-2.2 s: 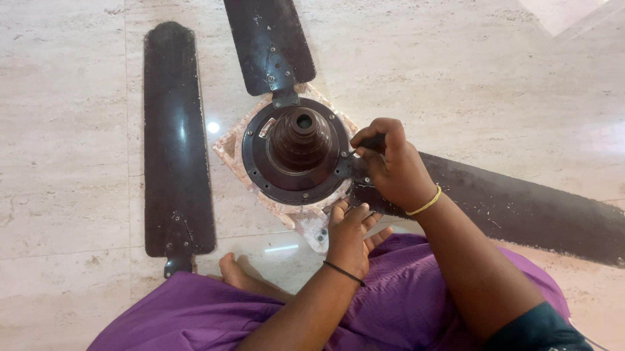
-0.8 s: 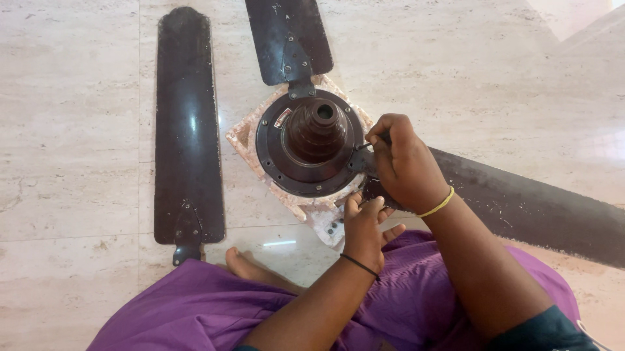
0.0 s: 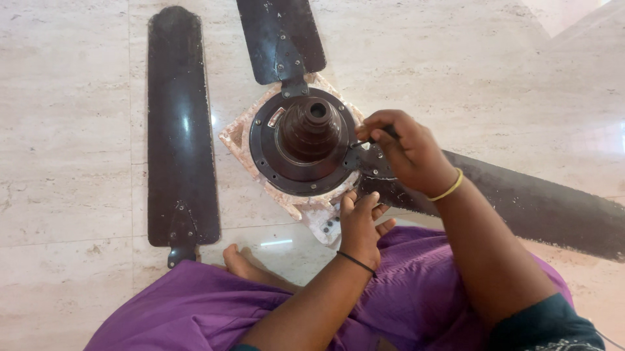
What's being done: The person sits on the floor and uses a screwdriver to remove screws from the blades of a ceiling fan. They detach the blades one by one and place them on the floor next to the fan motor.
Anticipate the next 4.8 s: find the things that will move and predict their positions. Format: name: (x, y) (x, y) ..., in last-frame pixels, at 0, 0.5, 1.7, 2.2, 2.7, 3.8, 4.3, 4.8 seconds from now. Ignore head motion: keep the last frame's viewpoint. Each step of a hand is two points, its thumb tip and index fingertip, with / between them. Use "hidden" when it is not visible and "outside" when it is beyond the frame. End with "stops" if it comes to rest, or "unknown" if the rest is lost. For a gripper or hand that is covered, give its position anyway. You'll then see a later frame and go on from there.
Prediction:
black-handled screwdriver: (377, 137) hidden (367, 130) (366, 133) (365, 126) (362, 125) (362, 128) (362, 118)
dark brown fan blade with a white scratch: (513, 205) (503, 201) (505, 196) (500, 199) (499, 199) (499, 195) (503, 191) (500, 188)
left hand: (374, 194)/(366, 187) (381, 193)/(368, 185) (362, 189)/(374, 189) stops
right hand: (377, 133)/(370, 123) (372, 118)/(369, 141) (365, 138)/(364, 112) (366, 129)/(364, 110) (375, 125)/(370, 107) (365, 131)/(360, 113) (367, 125)/(355, 112) (364, 130)/(358, 104)

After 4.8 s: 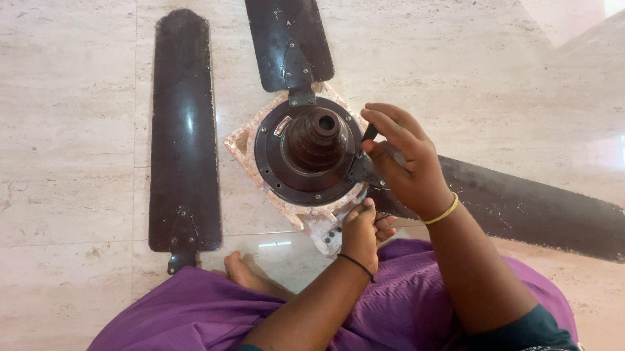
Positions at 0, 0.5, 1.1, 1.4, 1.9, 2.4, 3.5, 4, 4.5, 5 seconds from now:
black-handled screwdriver: (369, 134) (378, 142) (377, 144) hidden hidden hidden (480, 221) (395, 236) (357, 198) (352, 195)
dark brown fan blade with a white scratch: (508, 208) (490, 206) (494, 202) (490, 202) (476, 200) (480, 202) (462, 162) stops
left hand: (369, 199)/(380, 201) (367, 201)/(377, 199) (366, 200)/(374, 197) (367, 199)/(378, 200) (368, 198)/(380, 198) (372, 198)/(381, 196) (371, 204)/(370, 197) (271, 243)/(280, 236) (283, 219)/(294, 216) (288, 212)/(301, 215)
right hand: (371, 145)/(366, 120) (371, 146)/(373, 121) (375, 156)/(369, 134) (349, 159)/(355, 151) (353, 164)/(354, 151) (363, 156)/(361, 146) (451, 228)/(460, 218) (383, 244)/(383, 235) (349, 207)/(346, 206) (342, 207)/(343, 204)

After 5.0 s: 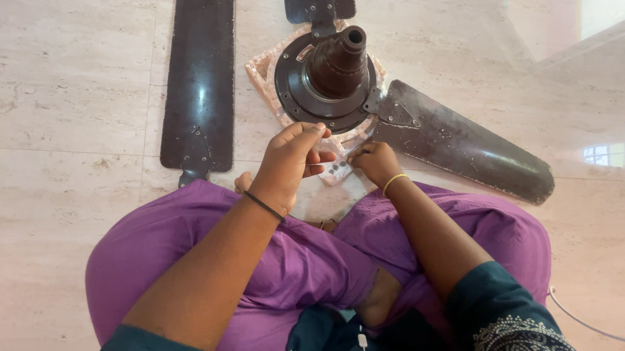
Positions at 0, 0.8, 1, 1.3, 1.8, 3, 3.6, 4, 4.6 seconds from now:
black-handled screwdriver: (363, 150) (366, 148) (364, 150) (365, 149) (369, 149) (441, 167) (505, 163) (497, 182) (537, 233)
dark brown fan blade with a white scratch: (461, 142) (461, 142) (461, 142) (461, 142) (461, 142) (498, 134) (564, 40) (542, 40) outside
left hand: (317, 127)/(327, 136) (317, 124)/(325, 134) (318, 124)/(326, 135) (323, 129)/(332, 138) (314, 121)/(317, 128) (307, 124)/(318, 136) (413, 206)/(388, 153) (353, 152)/(346, 103) (251, 106)/(224, 86)
right hand: (353, 160)/(353, 159) (355, 157)/(359, 159) (354, 158)/(360, 159) (354, 156)/(360, 154) (354, 158)/(361, 156) (484, 139)/(477, 142) (529, 123)/(537, 140) (505, 143)/(512, 149) (490, 214)/(481, 183)

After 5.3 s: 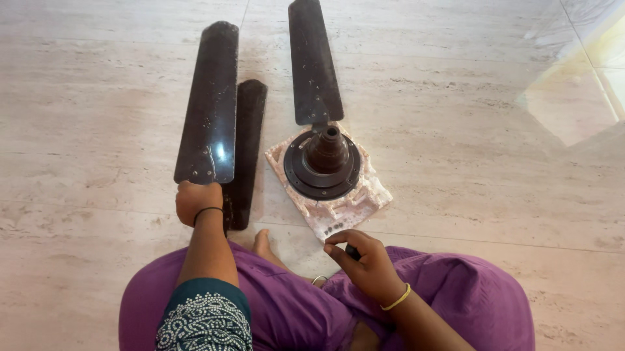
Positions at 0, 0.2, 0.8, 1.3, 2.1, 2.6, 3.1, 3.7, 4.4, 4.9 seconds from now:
black-handled screwdriver: (352, 252) (341, 250) (333, 234) (352, 218) (358, 212) (356, 221) (362, 220) (358, 213) (358, 214) (354, 216)
dark brown fan blade with a white scratch: (212, 107) (224, 126) (232, 134) (237, 148) (243, 136) (244, 144) (244, 141) stops
left hand: (208, 191)/(196, 192) (213, 196)/(200, 199) (220, 206)/(208, 210) (225, 209)/(211, 211) (240, 211)/(220, 216) (244, 200)/(227, 207) (236, 214)/(218, 218) (239, 216)/(219, 220) stops
right hand: (327, 252)/(328, 245) (319, 250)/(320, 244) (316, 243)/(319, 241) (337, 217)/(337, 216) (338, 208)/(336, 208) (338, 202)/(335, 205) (344, 204)/(340, 206) (339, 209)/(337, 209) (337, 210)/(336, 205) (334, 211)/(333, 208)

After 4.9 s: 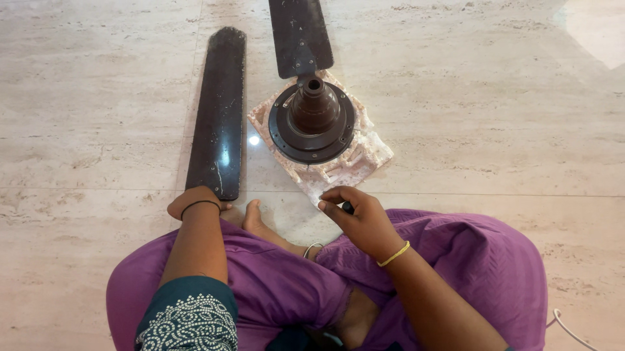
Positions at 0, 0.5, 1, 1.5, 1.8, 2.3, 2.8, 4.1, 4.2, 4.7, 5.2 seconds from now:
black-handled screwdriver: (348, 208) (355, 200) (355, 194) (357, 196) (354, 193) (345, 196) (342, 199) (405, 167) (405, 167) (397, 170) (432, 134)
dark brown fan blade with a white scratch: (218, 116) (217, 113) (239, 122) stops
brown ceiling fan motor: (311, 119) (311, 119) (306, 136) (311, 142) (311, 134) (325, 139) (340, 148) (329, 124) (327, 125) (325, 123) (326, 118)
white foam packing block: (319, 140) (319, 140) (319, 140) (319, 140) (319, 140) (319, 140) (319, 140) (334, 144) (332, 144) (330, 143) (336, 138)
left hand: (232, 206)/(206, 208) (241, 185)/(214, 181) (287, 87)/(259, 89) (291, 48)/(277, 61) (335, 40)/(310, 34) (401, 73)/(374, 37) (413, 105)/(402, 67) (319, 181)/(300, 177) (315, 180)/(299, 178) (310, 177)/(291, 170) (301, 164)/(288, 145)
right hand: (322, 206)/(323, 199) (332, 196)/(338, 184) (335, 191)/(348, 174) (333, 193)/(349, 162) (328, 187)/(339, 166) (323, 196)/(326, 176) (324, 196)/(327, 188) (382, 185)/(405, 151) (381, 182)/(402, 150) (376, 184)/(395, 152) (420, 114)/(422, 131)

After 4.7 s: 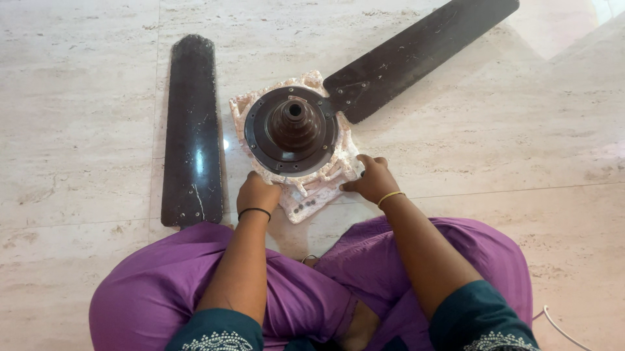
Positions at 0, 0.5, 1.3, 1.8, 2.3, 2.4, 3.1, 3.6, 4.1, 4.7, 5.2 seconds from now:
black-handled screwdriver: (362, 175) (394, 145) (384, 109) (378, 114) (358, 107) (358, 106) (347, 108) (338, 110) (341, 106) (354, 106) (357, 106)
brown ceiling fan motor: (291, 130) (294, 130) (303, 137) (300, 134) (302, 134) (302, 133) (300, 132) (299, 133) stops
left hand: (279, 185)/(259, 178) (271, 178)/(256, 158) (333, 150)/(299, 106) stops
right hand: (344, 189)/(360, 157) (383, 126)/(385, 141) (381, 108)/(387, 102) (371, 110)/(377, 108) (357, 109)/(361, 97) (359, 109)/(363, 96) (355, 111)/(351, 98) (346, 108)/(340, 98) (344, 98)/(343, 90) (352, 101)/(367, 92) (345, 98)/(371, 99)

